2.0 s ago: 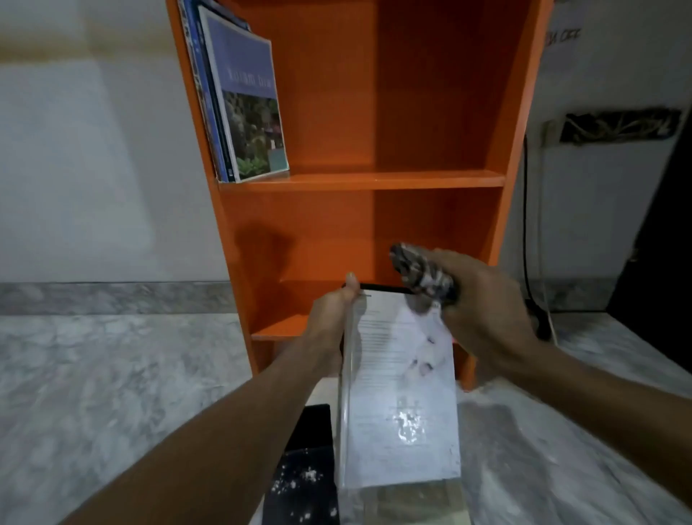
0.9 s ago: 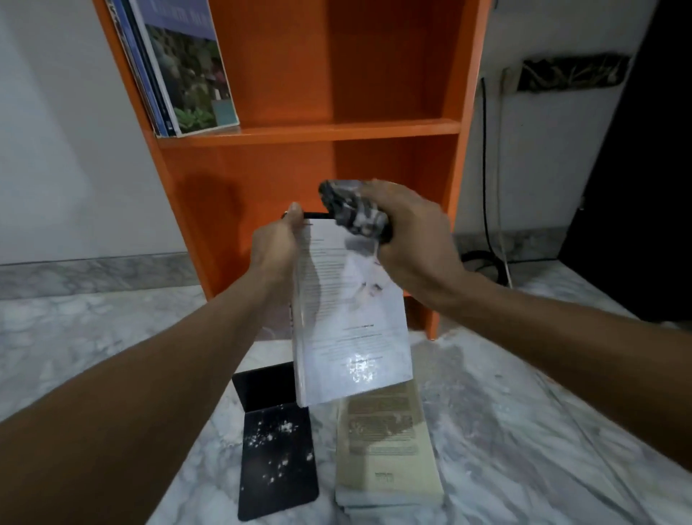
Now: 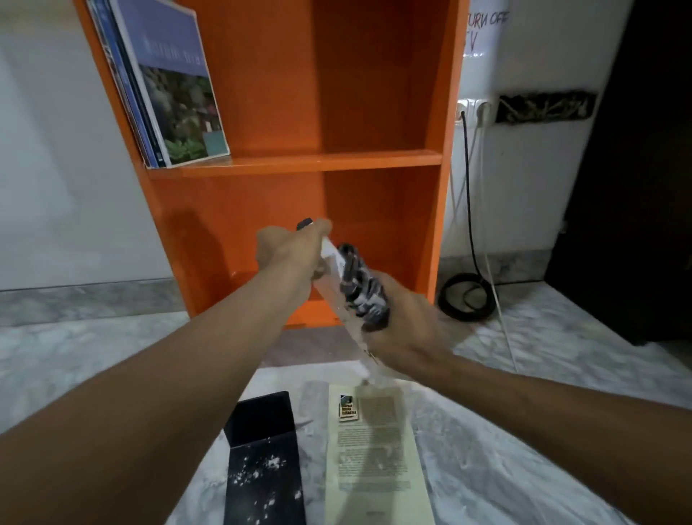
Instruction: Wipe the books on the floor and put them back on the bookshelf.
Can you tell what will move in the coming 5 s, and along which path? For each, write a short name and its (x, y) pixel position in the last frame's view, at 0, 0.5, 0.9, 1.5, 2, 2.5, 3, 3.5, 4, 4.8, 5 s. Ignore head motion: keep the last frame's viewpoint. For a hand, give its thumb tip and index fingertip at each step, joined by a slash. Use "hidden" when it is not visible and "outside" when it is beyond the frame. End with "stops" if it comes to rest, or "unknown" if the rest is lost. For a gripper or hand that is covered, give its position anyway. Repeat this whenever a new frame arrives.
white book titled Allah Mengajariku: (337, 284) (365, 324) (308, 317) (323, 322) (302, 324) (298, 321) (320, 323) (325, 329) (319, 301) (290, 223) (264, 160)
grey plaid cloth: (363, 289) (459, 247) (429, 400) (359, 369) (346, 458) (360, 478) (316, 398) (383, 483) (364, 448) stops
left hand: (326, 220)/(312, 240) (304, 229)/(306, 259) (247, 221)/(265, 247) (281, 229)/(283, 254) (254, 224)/(260, 248) (239, 222)/(246, 250) (254, 240)/(263, 258) (238, 276)/(247, 293) (214, 275)/(234, 289) (297, 271)/(292, 259) (276, 216)/(281, 209)
right hand: (371, 323)/(360, 274) (447, 227)/(451, 232) (428, 402)/(407, 381) (381, 387)/(347, 364) (360, 453)/(325, 442) (384, 458)/(326, 439) (350, 453)/(301, 405) (379, 471)/(381, 442) (342, 333)/(345, 332) (306, 184)/(350, 116) (304, 210)/(329, 192)

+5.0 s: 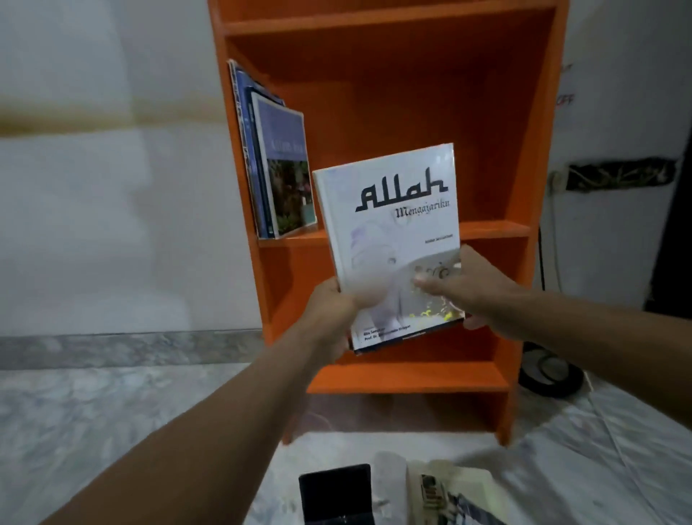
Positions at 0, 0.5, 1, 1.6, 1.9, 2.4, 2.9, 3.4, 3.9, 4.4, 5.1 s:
white book titled Allah Mengajariku: (391, 245) (319, 169) (312, 152) (302, 163) (297, 161) (300, 158) (301, 172) stops
grey plaid cloth: (470, 512) (470, 512) (470, 512) (470, 512) (470, 512) (470, 512) (470, 512) (470, 512) outside (495, 510) (572, 431)
cream book titled Kompilasi Hukum Telematika: (454, 487) (454, 487) (454, 487) (454, 487) (454, 487) (454, 487) (454, 487) (454, 487) outside outside (479, 454)
left hand: (385, 289)/(384, 281) (310, 201)/(298, 194) (294, 175)/(281, 177) (290, 195)/(277, 175) (285, 199)/(272, 183) (282, 199)/(281, 202) (389, 297)/(377, 302) (425, 407)/(422, 411) (425, 517)/(417, 513) (419, 524)/(403, 519) (432, 353)/(462, 378)
right hand: (412, 284)/(431, 266) (358, 195)/(361, 190) (331, 170)/(334, 167) (316, 198)/(312, 179) (311, 204)/(310, 189) (319, 209)/(322, 200) (426, 270)/(420, 264) (480, 437)/(491, 435) (487, 518)/(491, 507) (486, 504)/(493, 503) (536, 408)/(532, 394)

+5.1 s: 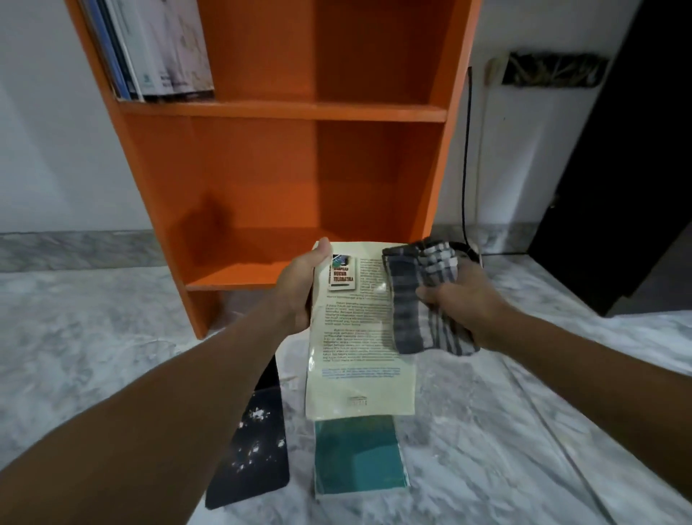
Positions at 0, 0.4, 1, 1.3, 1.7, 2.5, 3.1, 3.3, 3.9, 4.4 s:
grey plaid cloth: (426, 299) (372, 307) (333, 401) (337, 196) (348, 277) (339, 272) (379, 269) (396, 232) (403, 243) (369, 420)
cream book titled Kompilasi Hukum Telematika: (361, 330) (355, 300) (324, 287) (307, 286) (289, 265) (271, 248) (303, 255) (337, 231) (352, 269) (325, 273)
left hand: (329, 241)/(358, 266) (314, 211)/(338, 232) (284, 195)/(307, 215) (266, 186)/(284, 208) (222, 159)/(250, 199) (202, 162)/(220, 190) (234, 155)/(264, 184) (255, 125)/(239, 161) (333, 158)/(316, 191) (283, 162)/(284, 186)
right hand: (419, 290)/(418, 278) (374, 342)/(349, 309) (340, 430)/(308, 417) (350, 221)/(337, 184) (363, 274)/(346, 240) (369, 303)/(332, 258) (319, 333)/(320, 292) (345, 285)/(365, 258) (385, 268)/(395, 254) (382, 405)/(343, 391)

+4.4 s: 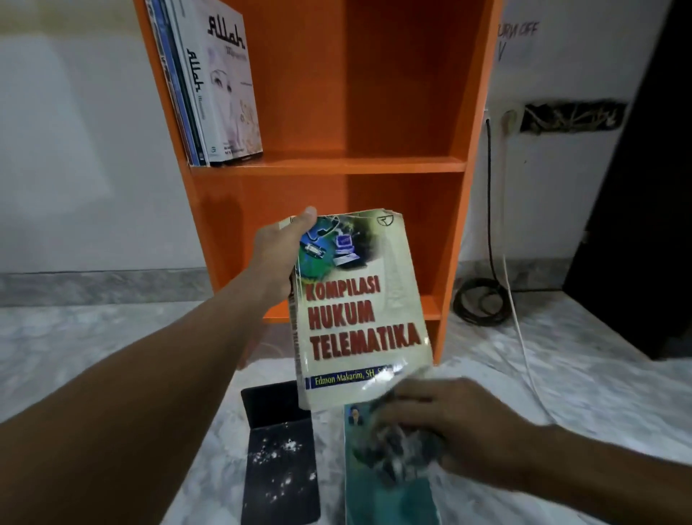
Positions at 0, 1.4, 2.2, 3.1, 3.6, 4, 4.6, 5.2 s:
grey plaid cloth: (398, 446) (371, 449) (398, 507) (372, 452) stops
cream book titled Kompilasi Hukum Telematika: (357, 308) (338, 291) (353, 299) (350, 289) (308, 151) (258, 110) (263, 45) (243, 87)
left hand: (321, 214)/(321, 233) (311, 192)/(312, 210) (314, 224)/(317, 240) (314, 191)/(322, 216) (293, 142)/(288, 138) (237, 161)/(229, 141) (244, 92)/(231, 79) (248, 130)/(220, 114)
right hand: (409, 432)/(373, 418) (372, 442)/(348, 418) (395, 489)/(378, 453) (366, 289)/(362, 289) (334, 176)/(343, 173) (284, 125)/(291, 138) (286, 63)/(290, 70) (265, 107)/(266, 107)

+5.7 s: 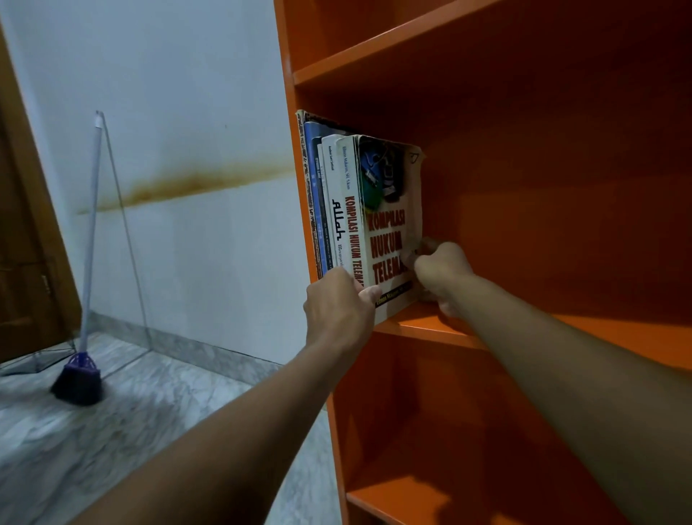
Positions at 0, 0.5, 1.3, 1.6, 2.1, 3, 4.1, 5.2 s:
cream book titled Kompilasi Hukum Telematika: (383, 225) (389, 225) (380, 249) stops
left hand: (378, 281)/(362, 287) (364, 286)/(359, 280) (424, 472)/(420, 484) outside outside outside outside (398, 523)/outside
right hand: (407, 253)/(407, 248) (400, 264)/(407, 255) (534, 517)/(523, 515) outside outside outside unknown

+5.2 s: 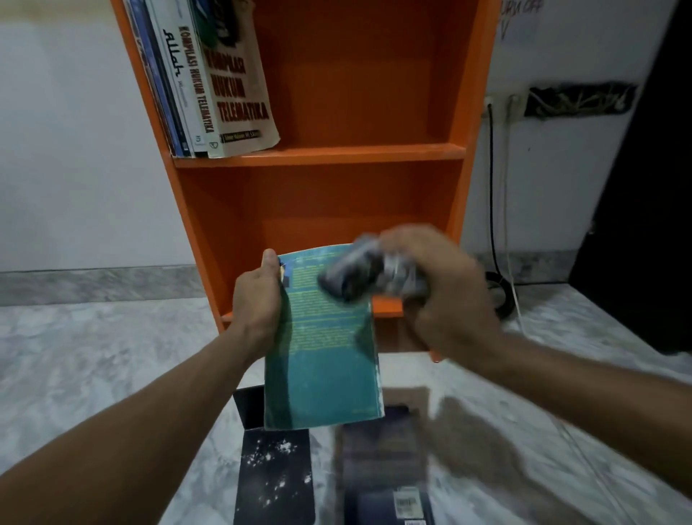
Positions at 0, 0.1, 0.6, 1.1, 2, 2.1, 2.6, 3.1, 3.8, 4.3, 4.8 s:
grey plaid cloth: (372, 273) (374, 218) (351, 279) (365, 293) (389, 467) (377, 303) (368, 253) (377, 479) (389, 445) (389, 445) hidden
teal book titled Arbitrase Online: (321, 338) (328, 330) (304, 287) (321, 290) (341, 316) (339, 323) (324, 322) (335, 303) (339, 334) (336, 208) (263, 50)
left hand: (268, 247)/(297, 280) (263, 243)/(295, 279) (216, 224)/(261, 249) (256, 216)/(294, 239) (301, 213)/(337, 244) (299, 220)/(334, 253) (280, 220)/(319, 249) (279, 231)/(304, 252) (304, 269)/(317, 288) (304, 214)/(310, 222) (237, 105)/(232, 105)
right hand: (396, 280)/(380, 246) (401, 247)/(376, 201) (373, 297)/(350, 262) (333, 335)/(336, 297) (404, 450)/(356, 434) (405, 317)/(380, 288) (400, 267)/(371, 230) (404, 470)/(370, 463) (398, 370)/(392, 375) (360, 232)/(359, 224) (289, 75)/(301, 78)

